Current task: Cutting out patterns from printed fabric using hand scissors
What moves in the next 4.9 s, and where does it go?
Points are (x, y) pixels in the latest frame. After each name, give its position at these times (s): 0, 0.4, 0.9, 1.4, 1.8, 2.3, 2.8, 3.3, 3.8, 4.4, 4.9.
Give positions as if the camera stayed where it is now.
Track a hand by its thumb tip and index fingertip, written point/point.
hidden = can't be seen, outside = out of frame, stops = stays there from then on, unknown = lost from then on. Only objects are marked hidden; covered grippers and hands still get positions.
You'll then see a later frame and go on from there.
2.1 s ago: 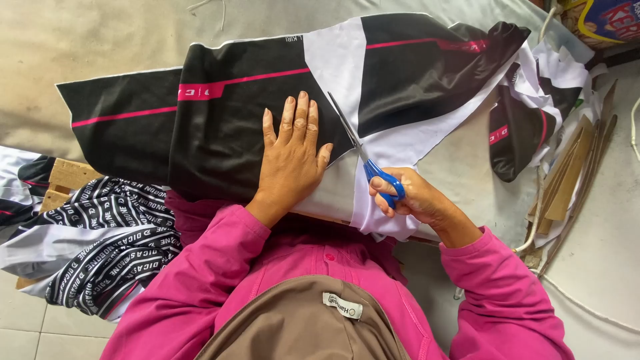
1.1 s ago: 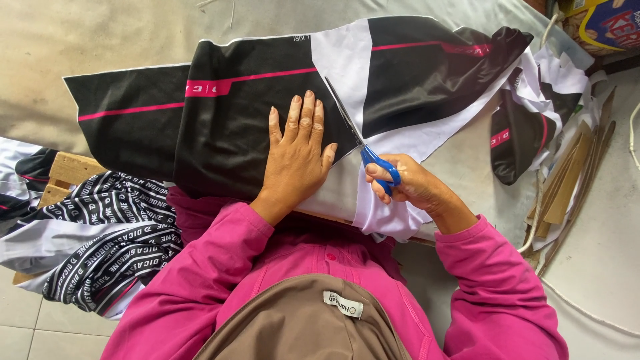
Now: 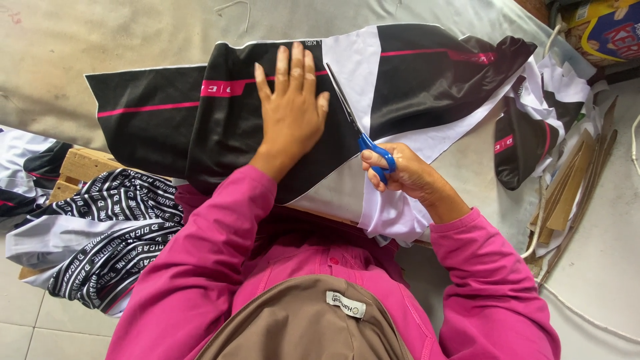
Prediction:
blue-handled scissors: (364, 140) (361, 140) (365, 138) (362, 139) (351, 136) (338, 133) (335, 121) (388, 146) (526, 214) (534, 251) (539, 220)
black fabric panel with pink stripe: (232, 120) (233, 120) (233, 122) (232, 122) (227, 122) (223, 121) (222, 120) (221, 123) outside stops
black and white printed fabric sheet: (435, 95) (435, 95) (435, 95) (435, 95) (435, 95) (435, 95) (435, 95) (435, 95) (435, 95) (438, 101) (324, 97)
left hand: (326, 93)/(308, 53) (322, 89)/(306, 50) (317, 91)/(305, 49) (317, 91)/(305, 50) (315, 92)/(305, 49) (315, 95)/(306, 50) (316, 95)/(306, 52) (300, 101)/(293, 98) unknown
right hand: (362, 154)/(367, 169) (359, 155)/(365, 169) (365, 153)/(371, 166) (362, 157)/(370, 168) (346, 148)/(349, 164) (326, 141)/(326, 162) (323, 125)/(320, 148) (372, 158)/(367, 169) (501, 218)/(489, 217) (512, 259)/(503, 254) (520, 237)/(513, 235)

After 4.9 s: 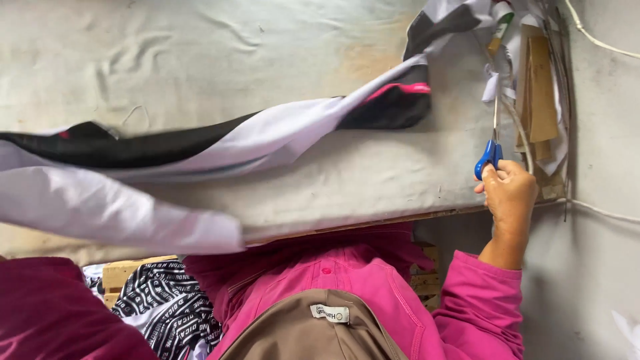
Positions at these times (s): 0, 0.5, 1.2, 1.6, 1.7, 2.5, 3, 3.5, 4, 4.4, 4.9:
black and white printed fabric sheet: (240, 138) (247, 140) (339, 75) (355, 95) (354, 97) (317, 109) (323, 138) (284, 28) (282, 50) (299, 58) (262, 75)
left hand: (82, 151)/(83, 146) (260, 184)/(256, 178) (135, 163)/(139, 157) (112, 142)/(120, 134) (98, 130)/(119, 136) (174, 144)/(157, 131) (244, 226)/(236, 226) outside (206, 226)/(193, 222) (201, 230)/(207, 223) outside
right hand: (487, 170)/(482, 171) (451, 134)/(446, 133) (522, 25)/(504, 4) unknown

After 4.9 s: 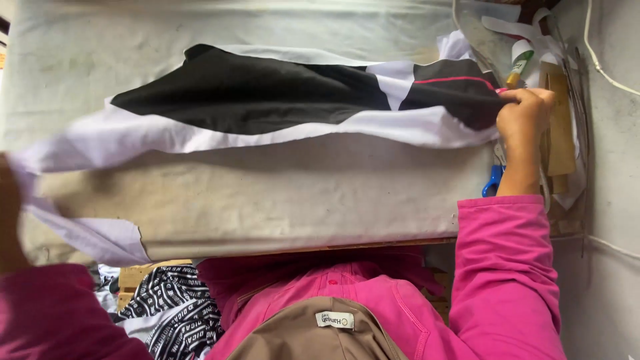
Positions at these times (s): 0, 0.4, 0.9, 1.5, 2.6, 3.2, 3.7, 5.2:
black and white printed fabric sheet: (285, 98) (292, 107) (294, 173) (262, 132) (241, 153) (261, 159) (234, 176) (228, 113)
left hand: (10, 161)/(2, 148) (196, 154)/(191, 153) (185, 149)/(182, 147) (93, 122)/(77, 113) (67, 171)/(71, 174) (259, 97)/(258, 93) (224, 129)/(222, 112) (184, 142)/(172, 113)
right hand: (516, 109)/(499, 95) (413, 150)/(415, 147) (460, 90)/(459, 84) (438, 53)/(447, 35) (486, 78)/(478, 82) (480, 63)/(473, 61) (339, 105)/(336, 62) (376, 96)/(377, 72)

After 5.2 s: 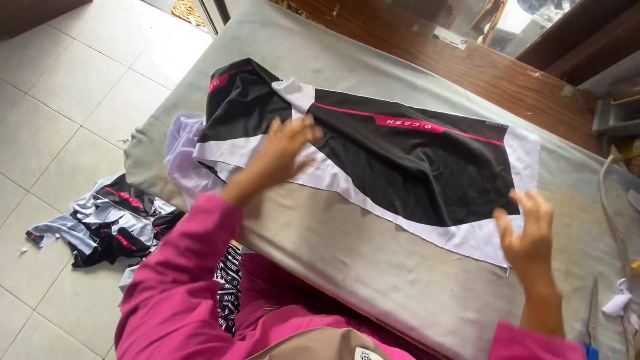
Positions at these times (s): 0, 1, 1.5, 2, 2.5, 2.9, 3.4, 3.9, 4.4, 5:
blue-handled scissors: (591, 335) (591, 335) (591, 335) (590, 354) outside outside (433, 355) (432, 355) (431, 343) (425, 321)
black and white printed fabric sheet: (360, 155) (361, 147) (363, 164) (341, 181) (341, 191) stops
left hand: (312, 158)/(320, 134) (307, 181)/(311, 180) (251, 167)/(257, 163) (305, 176)/(318, 162) (404, 259)/(415, 234) (403, 258)/(414, 232) (412, 268)/(418, 235) (417, 279)/(420, 239) stops
right hand: (500, 213)/(514, 194) (509, 257)/(529, 252) (495, 296)/(496, 287) outside outside outside outside outside outside (415, 336)/(410, 349)

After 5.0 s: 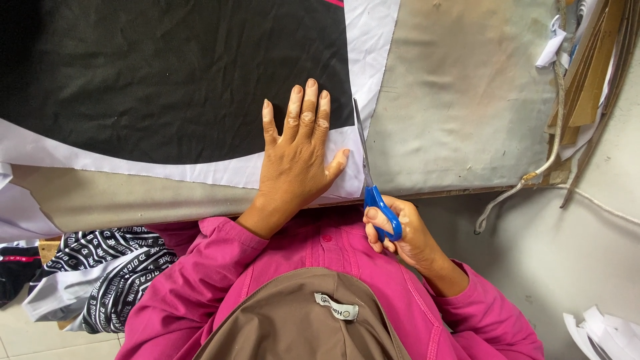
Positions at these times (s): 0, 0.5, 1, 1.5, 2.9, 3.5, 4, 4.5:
blue-handled scissors: (371, 189) (366, 184) (365, 179) (365, 166) (361, 125) (360, 112) (356, 101) (353, 96)
left hand: (346, 151)/(328, 94) (346, 152)/(327, 94) (345, 152)/(327, 95) (345, 152)/(327, 95) (345, 151)/(327, 96) (345, 151)/(327, 96) (344, 152)/(327, 97) (308, 50)/outside
right hand: (367, 208)/(367, 222) (361, 201)/(358, 214) (358, 194)/(358, 210) (357, 182)/(358, 198) (356, 137)/(352, 158) (352, 124)/(350, 146) (351, 115)/(347, 136) (341, 108)/(339, 133)

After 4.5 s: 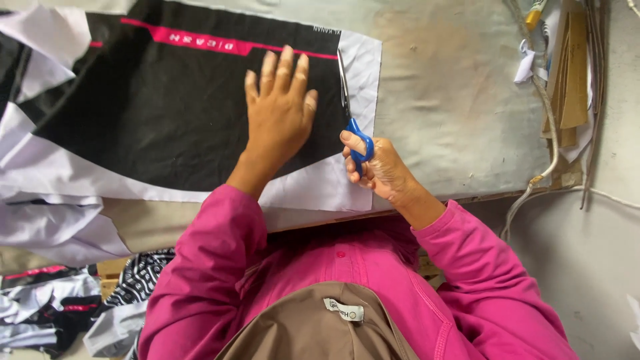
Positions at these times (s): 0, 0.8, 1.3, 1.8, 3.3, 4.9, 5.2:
blue-handled scissors: (351, 122) (356, 125) (364, 123) (362, 127) (332, 109) (525, 103) (525, 103)
white fabric strip: (362, 80) (362, 80) (362, 80) (362, 80) (362, 80) (389, 84) (493, 264)
left hand: (314, 94)/(304, 58) (301, 90)/(290, 54) unknown
right hand: (343, 132)/(345, 153) (345, 134)/(350, 155) (359, 134)/(362, 155) (355, 137)/(359, 155) (316, 111)/(313, 135) (390, 99)/(387, 101) (442, 145)/(436, 163)

